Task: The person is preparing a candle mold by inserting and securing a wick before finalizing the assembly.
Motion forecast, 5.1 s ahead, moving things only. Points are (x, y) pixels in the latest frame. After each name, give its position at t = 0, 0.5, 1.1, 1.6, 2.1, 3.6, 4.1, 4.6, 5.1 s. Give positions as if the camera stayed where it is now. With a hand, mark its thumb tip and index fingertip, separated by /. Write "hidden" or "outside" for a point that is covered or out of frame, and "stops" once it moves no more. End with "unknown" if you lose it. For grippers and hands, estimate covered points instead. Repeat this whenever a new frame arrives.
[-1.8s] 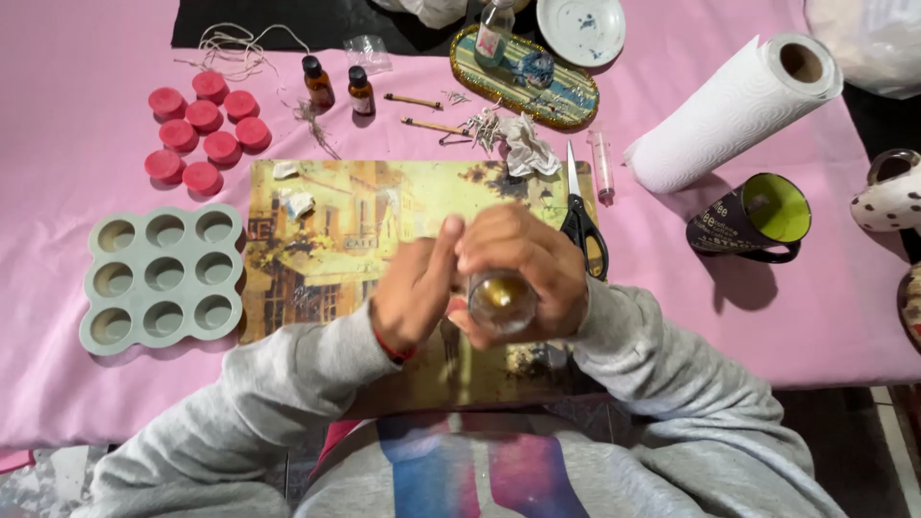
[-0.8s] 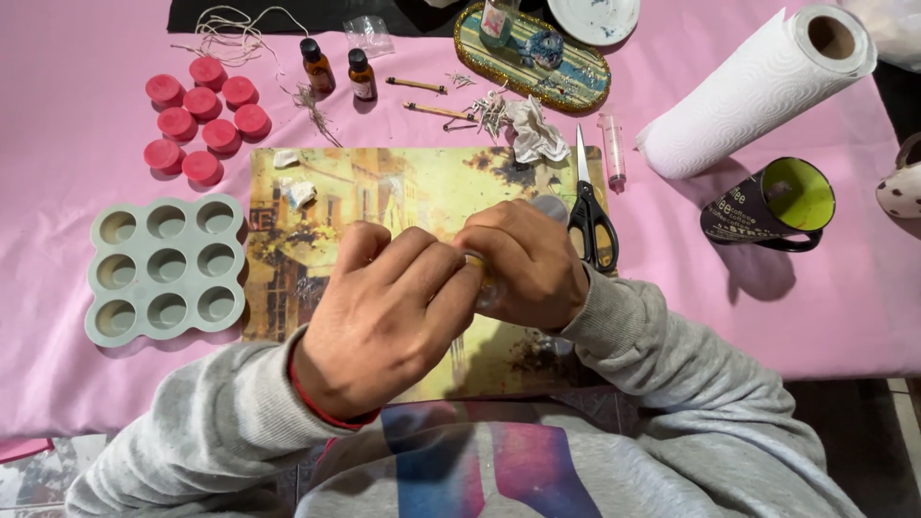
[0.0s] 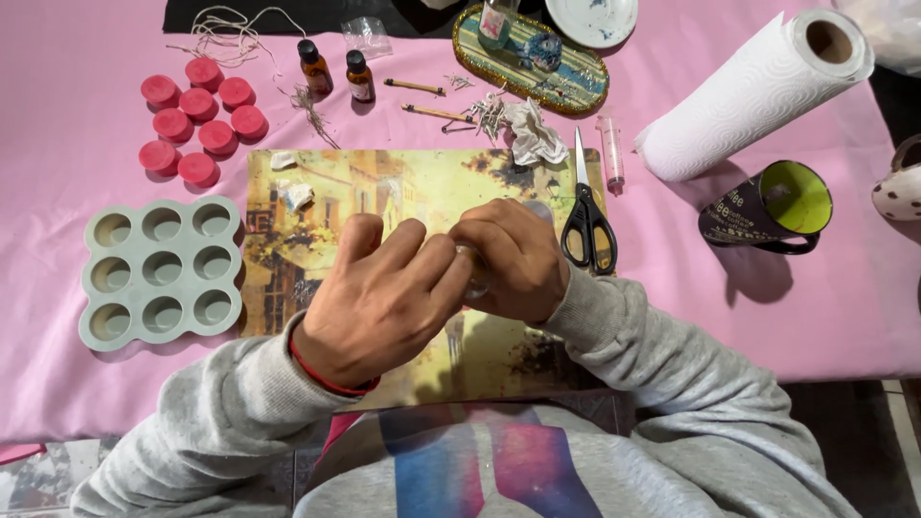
left hand: (456, 264)/(454, 255) (450, 282)/(457, 266) (465, 268)/(463, 258) (456, 264)/(441, 272) (446, 265)/(470, 248) (461, 270)/(436, 266) (465, 280)/(461, 278) (474, 260)/(462, 276) (469, 270)/(464, 262)
right hand: (443, 269)/(456, 233) (433, 274)/(452, 234) (447, 256)/(454, 230) (438, 258)/(458, 223) (447, 247)/(453, 226) (447, 255)/(463, 227) (453, 250)/(463, 231) stops

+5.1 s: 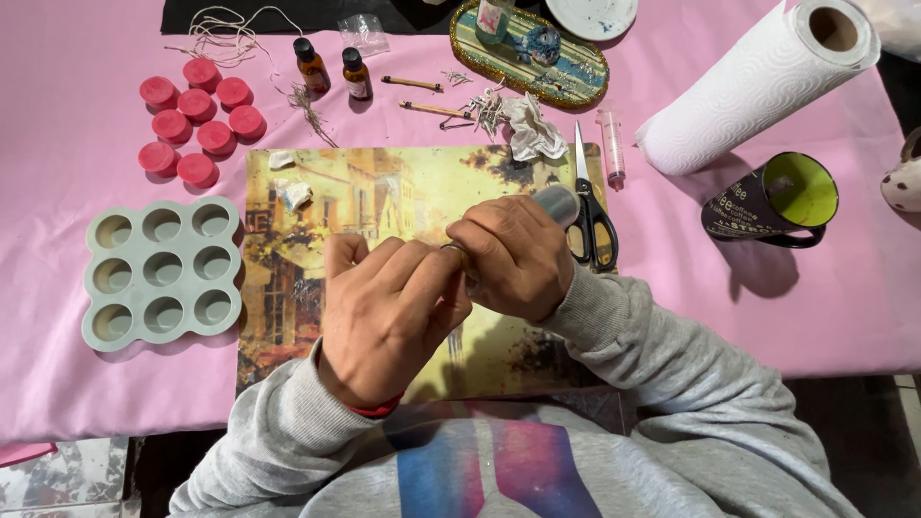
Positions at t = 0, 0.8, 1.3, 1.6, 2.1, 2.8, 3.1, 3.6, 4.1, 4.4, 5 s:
left hand: (464, 270)/(458, 262) (457, 272)/(447, 271) (436, 247)/(417, 265) (439, 282)/(453, 255) (449, 266)/(445, 262) (443, 275)/(440, 267) (460, 266)/(438, 283) (454, 273)/(452, 260) (463, 286)/(448, 270) (456, 267)/(450, 265) (454, 257)/(430, 278)
right hand: (447, 246)/(453, 228) (438, 249)/(448, 230) (429, 258)/(451, 225) (428, 263)/(447, 225) (435, 260)/(446, 227) (426, 268)/(448, 231) (436, 260)/(443, 239) (435, 260)/(446, 227) (438, 260)/(442, 233) (427, 273)/(448, 229) (427, 265)/(449, 232)

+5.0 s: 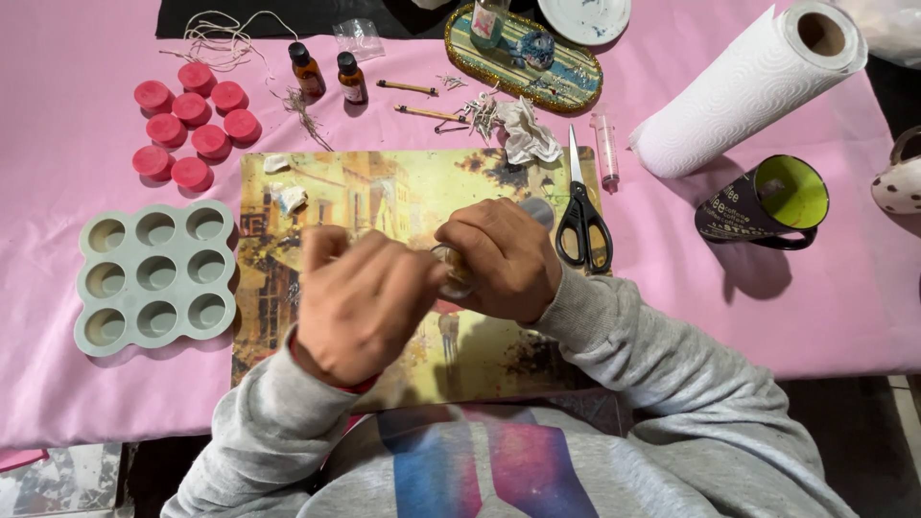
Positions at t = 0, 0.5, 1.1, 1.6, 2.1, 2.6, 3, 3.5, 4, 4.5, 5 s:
clear cylindrical candle mold with dark wax: (491, 245) (472, 235) (367, 197) (388, 209) (387, 221) (391, 225) (390, 224) (381, 224) (387, 230) stops
left hand: (449, 258)/(426, 279) (476, 267)/(454, 166) (365, 154)/(357, 149) (389, 177)/(385, 169) (412, 210)/(400, 197) (421, 219)/(406, 204) (423, 219)/(407, 202) (399, 214)/(390, 198) (412, 224)/(400, 208) (404, 227)/(403, 208) (412, 225)/(410, 204)
right hand: (423, 267)/(444, 234) (447, 266)/(440, 195) (453, 251)/(438, 256) (453, 251)/(451, 253) (441, 257)/(443, 259) (442, 253)/(442, 257) (444, 251)/(442, 255) (444, 261)/(441, 258) (445, 258)/(443, 262) (435, 265)/(435, 272) (436, 264)/(437, 273)

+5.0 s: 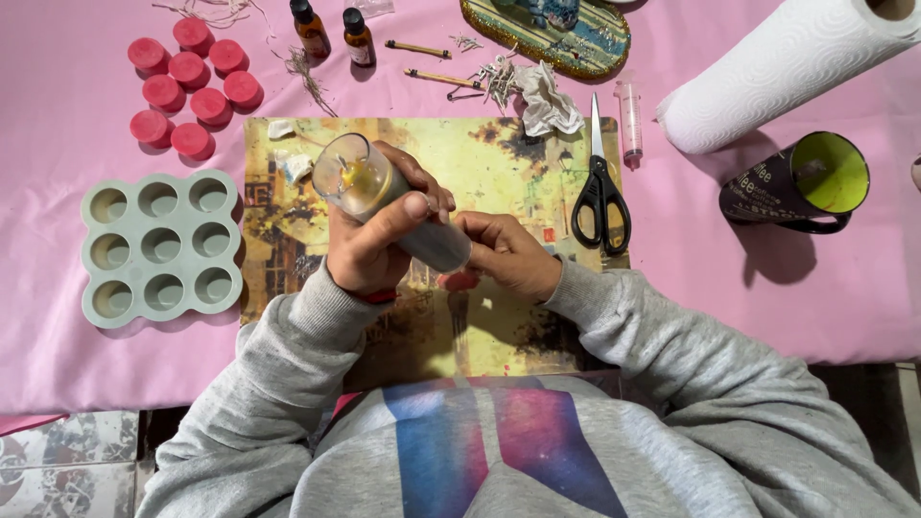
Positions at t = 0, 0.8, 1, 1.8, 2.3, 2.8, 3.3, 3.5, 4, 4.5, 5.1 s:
clear cylindrical candle mold with dark wax: (397, 209) (378, 191) (381, 196) (395, 209) (398, 210) (396, 206) (383, 180) (388, 178) (394, 177) (403, 186) (405, 194)
left hand: (418, 203)/(416, 179) (374, 176)/(377, 157) (384, 183)/(387, 165) (418, 206)/(411, 184) (425, 207)/(418, 185) (426, 203)/(413, 179) (401, 179)/(375, 132) (417, 177)/(380, 136) (422, 172)/(386, 142) (437, 190)/(397, 159) (448, 201)/(410, 171)
right hand: (443, 242)/(443, 252) (460, 237)/(453, 239) (452, 246)/(445, 248) (441, 246)/(442, 256) (445, 245)/(446, 256) (450, 238)/(447, 247) (466, 227)/(463, 228) (462, 218)/(459, 217) (463, 215)/(453, 218) (452, 222)/(451, 218) (460, 215)/(449, 214)

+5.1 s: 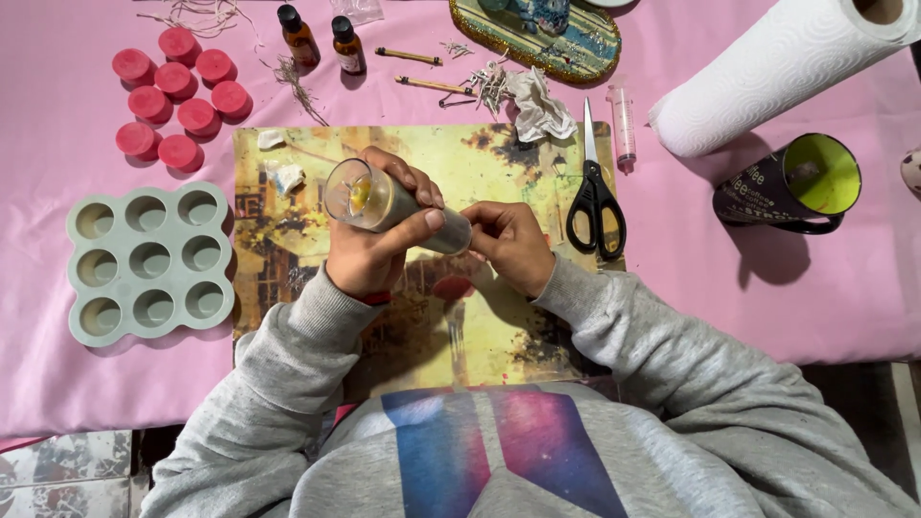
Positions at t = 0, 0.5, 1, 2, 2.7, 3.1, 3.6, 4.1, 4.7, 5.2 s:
clear cylindrical candle mold with dark wax: (401, 210) (384, 189) (397, 182) (406, 199) (393, 191) (397, 196) (405, 205) (410, 215) (411, 217) (351, 179)
left hand: (445, 216)/(405, 187) (397, 176)/(366, 142) (417, 179)/(375, 135) (438, 206)/(389, 163) (417, 192)/(369, 150) (427, 201)/(379, 155) (439, 215)/(392, 170) (451, 235)/(408, 188) (452, 235)/(412, 189) (330, 172)/(309, 133)
right hand: (457, 227)/(446, 227) (460, 226)/(450, 229) (468, 215)/(458, 213) (466, 206)/(454, 199) (474, 208)/(460, 201) (470, 212)/(465, 206) (466, 213)/(461, 214) (467, 214)/(458, 211) (467, 215)/(457, 211) (479, 205)/(475, 204)

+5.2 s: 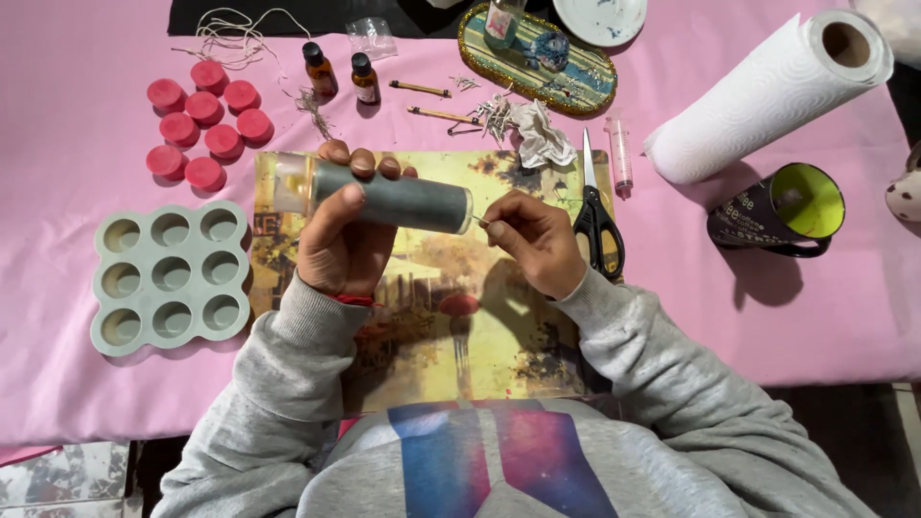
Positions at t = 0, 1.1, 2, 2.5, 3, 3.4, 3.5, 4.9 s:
clear cylindrical candle mold with dark wax: (374, 196) (409, 226) (399, 220) (403, 216) (398, 216) (411, 225) (415, 227) (476, 266)
left hand: (357, 189)/(338, 154) (378, 194)/(371, 182) (369, 194)/(359, 179) (381, 194)/(366, 181) (375, 193)/(360, 178) (406, 211)/(374, 187) (416, 219)/(379, 192) (499, 282)/(484, 237)
right hand: (489, 223)/(484, 222) (514, 240)/(515, 246) (491, 245)/(495, 235) (489, 225)/(487, 220) (486, 226)/(478, 225) (501, 223)/(487, 227) (507, 224)/(489, 225) (447, 338)/(453, 212)

